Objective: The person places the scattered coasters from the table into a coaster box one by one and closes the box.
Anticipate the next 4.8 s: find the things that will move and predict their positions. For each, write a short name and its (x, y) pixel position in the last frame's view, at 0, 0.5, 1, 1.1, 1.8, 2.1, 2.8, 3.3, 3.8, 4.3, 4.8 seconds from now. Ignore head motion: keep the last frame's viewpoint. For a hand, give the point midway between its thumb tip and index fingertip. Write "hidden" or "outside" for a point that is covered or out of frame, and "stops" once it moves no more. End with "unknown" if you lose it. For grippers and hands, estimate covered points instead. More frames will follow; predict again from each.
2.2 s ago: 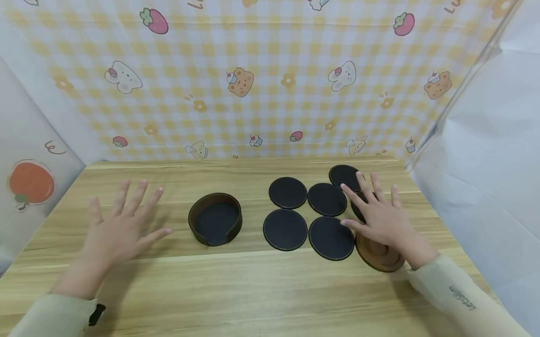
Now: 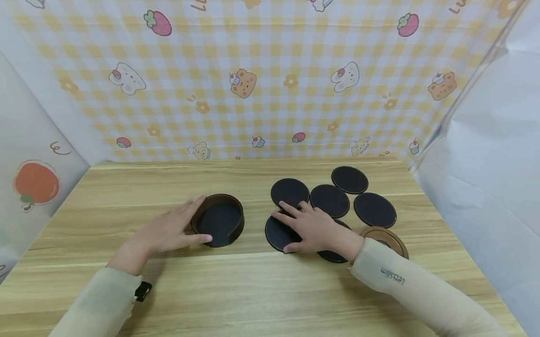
round black coaster: (286, 232) (286, 232) (286, 232) (286, 233) (275, 225) (262, 224) (231, 216) (217, 215) (212, 215) (213, 219) (218, 223)
right hand: (274, 233) (273, 238) (274, 240) (274, 240) (264, 233) (251, 232) (220, 224) (206, 223) (200, 222) (201, 223) (229, 211)

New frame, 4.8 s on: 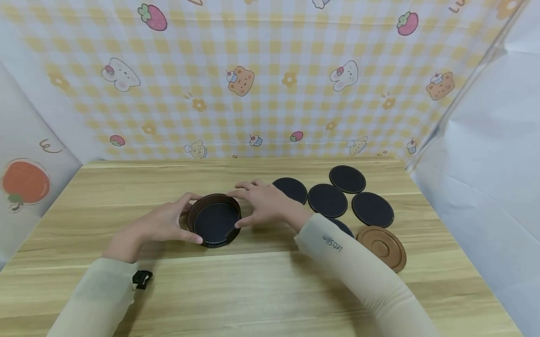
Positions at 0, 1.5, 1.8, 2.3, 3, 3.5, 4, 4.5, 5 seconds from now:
round black coaster: (289, 191) (289, 191) (286, 193) (285, 195) (278, 196) (268, 197) (251, 201) (229, 207) (215, 214)

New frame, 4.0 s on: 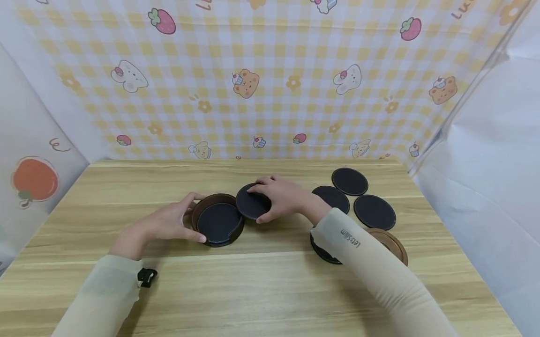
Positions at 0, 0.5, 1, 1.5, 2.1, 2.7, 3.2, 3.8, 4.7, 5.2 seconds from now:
round black coaster: (255, 201) (233, 207) (219, 213) (214, 215) (215, 217) (219, 223) stops
round black coaster: (325, 250) (325, 250) (325, 250) (325, 250) (325, 250) (325, 250) (325, 250) (325, 250) (325, 250) (339, 245)
right hand: (248, 207) (227, 213) (212, 218) (207, 221) (207, 223) (220, 224) (236, 224) (265, 223) (316, 238) (322, 247)

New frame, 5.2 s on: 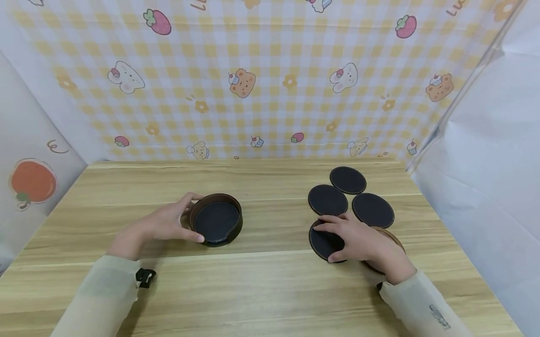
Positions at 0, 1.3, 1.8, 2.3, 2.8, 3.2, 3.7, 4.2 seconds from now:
round black coaster: (330, 241) (323, 239) (314, 238) (301, 237) (281, 235) (264, 233) (241, 229) (220, 221)
right hand: (320, 246) (316, 245) (306, 244) (292, 244) (271, 242) (254, 240) (232, 237) (213, 228)

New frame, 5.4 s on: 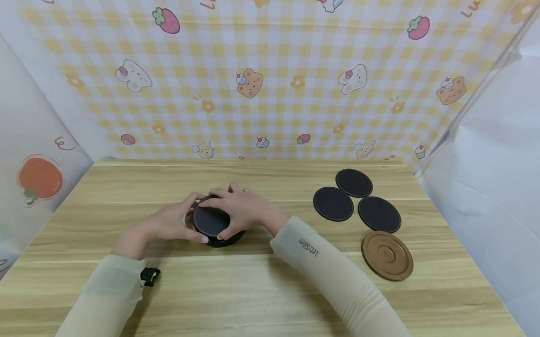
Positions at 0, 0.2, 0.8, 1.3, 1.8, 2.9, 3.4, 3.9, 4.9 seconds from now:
right hand: (203, 223) (204, 224) (214, 222) (244, 216) (278, 209) (330, 202) (330, 206) stops

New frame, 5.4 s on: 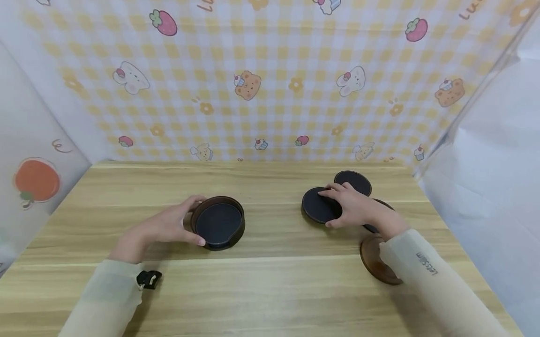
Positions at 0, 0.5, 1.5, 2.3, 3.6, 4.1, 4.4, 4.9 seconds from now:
round black coaster: (322, 206) (306, 204) (258, 209) (223, 215) (218, 222) stops
right hand: (320, 209) (304, 209) (254, 213) (220, 220) (222, 224) (263, 210) (295, 205) (323, 190)

